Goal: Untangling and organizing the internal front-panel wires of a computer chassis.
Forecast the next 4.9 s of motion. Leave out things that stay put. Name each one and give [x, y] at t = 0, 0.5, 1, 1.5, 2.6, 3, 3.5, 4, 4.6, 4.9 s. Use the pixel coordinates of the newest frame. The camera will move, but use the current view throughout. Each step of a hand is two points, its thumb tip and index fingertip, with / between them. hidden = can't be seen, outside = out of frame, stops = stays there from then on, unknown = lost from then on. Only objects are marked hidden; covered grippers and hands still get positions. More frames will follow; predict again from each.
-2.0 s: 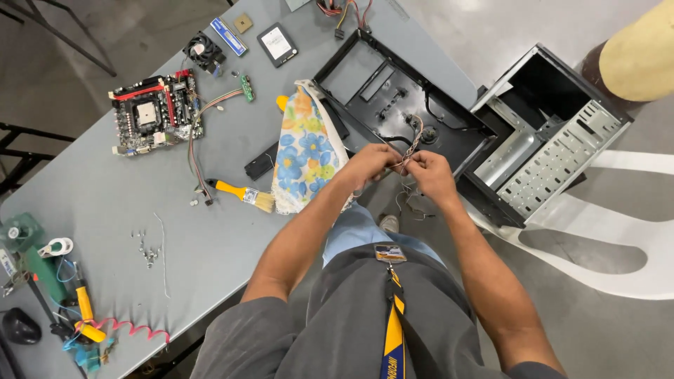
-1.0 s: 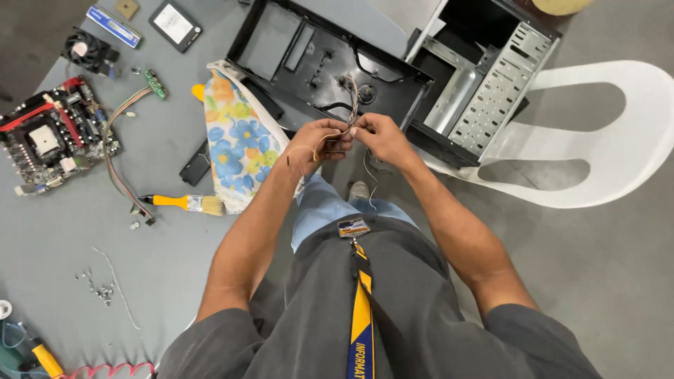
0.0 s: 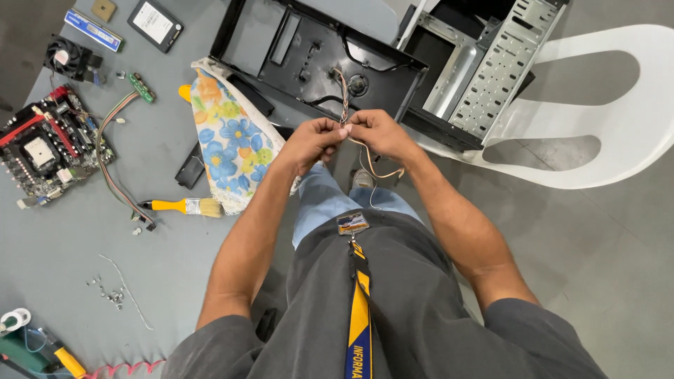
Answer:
twisted multicolored front-panel wire bundle: [344, 122] [348, 131] [348, 125] [333, 132] [328, 107] [335, 117] [343, 121] [324, 126] [335, 134] [343, 124]
left hand: [347, 133]/[342, 131] [348, 143]/[345, 147] [351, 132]/[353, 132] [331, 148]/[335, 140] [324, 136]/[329, 127] [326, 142]/[332, 134] [337, 141]/[342, 133] [321, 141]/[325, 134] [331, 148]/[335, 138] [339, 149]/[343, 141]
right hand: [347, 129]/[347, 132] [356, 140]/[358, 138] [346, 163]/[349, 164] [343, 132]/[339, 115] [319, 108]/[322, 116] [331, 105]/[335, 112] [334, 98]/[338, 105] [322, 140]/[324, 139] [341, 133]/[340, 134] [340, 119]/[339, 118]

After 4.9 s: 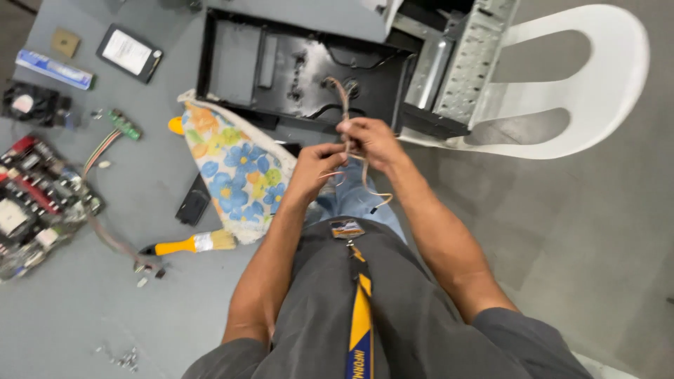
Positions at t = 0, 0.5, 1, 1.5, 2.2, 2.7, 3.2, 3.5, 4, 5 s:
twisted multicolored front-panel wire bundle: [347, 132] [326, 151] [340, 134] [339, 143] [337, 141] [339, 146] [338, 143] [336, 143] [333, 142] [335, 137]
left hand: [350, 157]/[351, 148] [329, 177]/[330, 171] [345, 150]/[341, 141] [344, 159]/[342, 151] [341, 155]/[340, 149] [342, 162]/[341, 156] [340, 160]/[340, 154] [317, 155]/[323, 153] [340, 163]/[334, 166] [334, 154]/[334, 161]
right hand: [341, 127]/[339, 127] [317, 138]/[321, 151] [350, 145]/[348, 146] [357, 150]/[358, 155] [349, 169]/[348, 165] [361, 166]/[358, 163] [346, 145]/[342, 140] [337, 153]/[340, 155] [334, 153]/[334, 155] [331, 148]/[335, 152]

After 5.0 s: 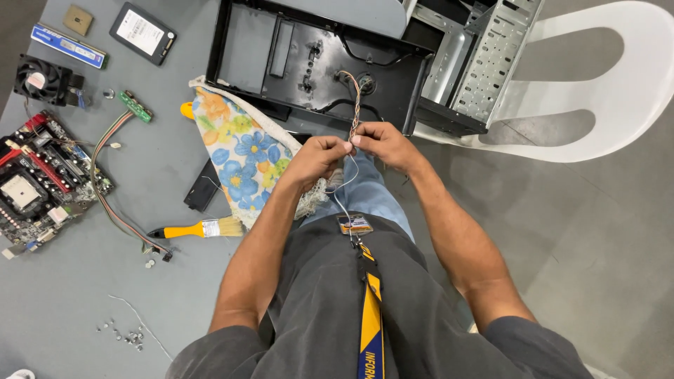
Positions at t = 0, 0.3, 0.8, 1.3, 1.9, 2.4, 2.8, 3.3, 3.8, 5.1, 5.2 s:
left hand: [351, 146]/[351, 153] [356, 150]/[355, 151] [355, 142]/[353, 149] [358, 147]/[358, 143] [351, 142]/[352, 141] [345, 143]/[344, 143] [352, 148]/[352, 146] [351, 156]/[346, 145] [354, 164]/[352, 161] [339, 153]/[345, 152] [341, 155]/[345, 154]
right hand: [349, 139]/[352, 144] [367, 140]/[351, 140] [367, 156]/[360, 152] [359, 178]/[353, 158] [382, 234]/[369, 200] [480, 109]/[466, 98] [347, 150]/[342, 144] [355, 146]/[353, 144] [353, 149]/[351, 149] [348, 146]/[347, 145] [348, 147]/[346, 145]

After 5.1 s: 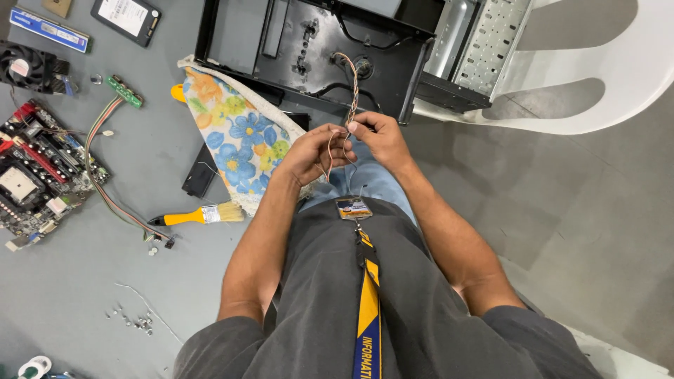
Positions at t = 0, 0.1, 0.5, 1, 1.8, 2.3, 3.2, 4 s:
twisted multicolored front-panel wire bundle: [351, 118] [350, 117] [351, 119] [358, 113] [357, 113] [362, 124] [368, 123] [359, 120]
left hand: [339, 132]/[345, 131] [341, 134]/[345, 133] [350, 136]/[346, 133] [337, 150]/[347, 130] [352, 133]/[355, 143] [357, 147]/[360, 154] [367, 135]/[369, 141] [367, 135]/[356, 140]
right hand: [348, 123]/[347, 123] [348, 125]/[346, 123] [348, 139]/[345, 125] [357, 135]/[352, 119] [357, 136]/[354, 126] [380, 138]/[376, 138] [358, 161]/[362, 160] [361, 137]/[354, 131]

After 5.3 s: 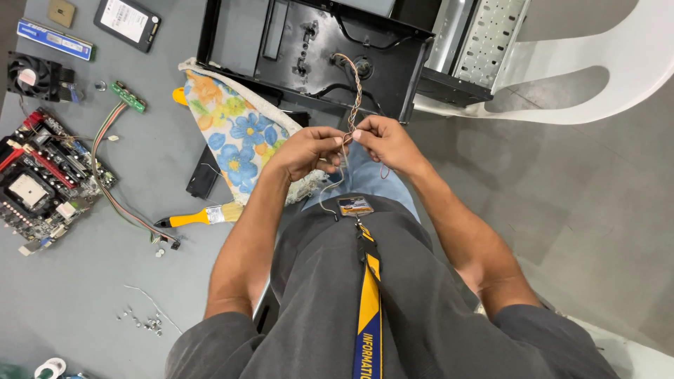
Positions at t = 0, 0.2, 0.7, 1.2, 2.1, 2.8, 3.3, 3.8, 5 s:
left hand: [341, 141]/[347, 138] [350, 147]/[351, 144] [351, 147]/[355, 141] [348, 148]/[350, 146] [355, 141]/[361, 137] [348, 133]/[358, 125] [350, 138]/[357, 130] [337, 135]/[350, 127] [344, 139]/[347, 132]
right hand: [356, 135]/[355, 135] [353, 138]/[353, 141] [359, 132]/[360, 140] [342, 92]/[346, 97] [336, 81]/[339, 85] [342, 104]/[344, 102] [354, 131]/[355, 124] [354, 133]/[351, 130] [346, 137]/[346, 134]

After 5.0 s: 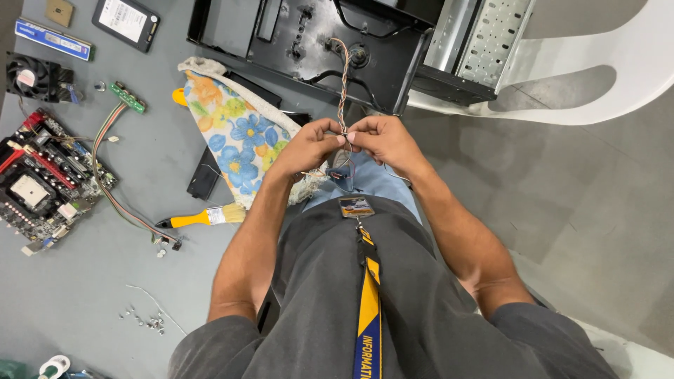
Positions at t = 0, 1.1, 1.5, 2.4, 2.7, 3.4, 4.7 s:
left hand: [346, 140]/[349, 132] [340, 131]/[351, 129] [342, 131]/[354, 136] [352, 131]/[351, 134] [347, 131]/[345, 136] [358, 139]/[359, 133] [336, 152]/[338, 136]
right hand: [348, 138]/[348, 135] [354, 141]/[358, 142] [353, 139]/[357, 142] [360, 147]/[352, 143] [372, 127]/[365, 145] [356, 171]/[346, 161] [342, 128]/[342, 127]

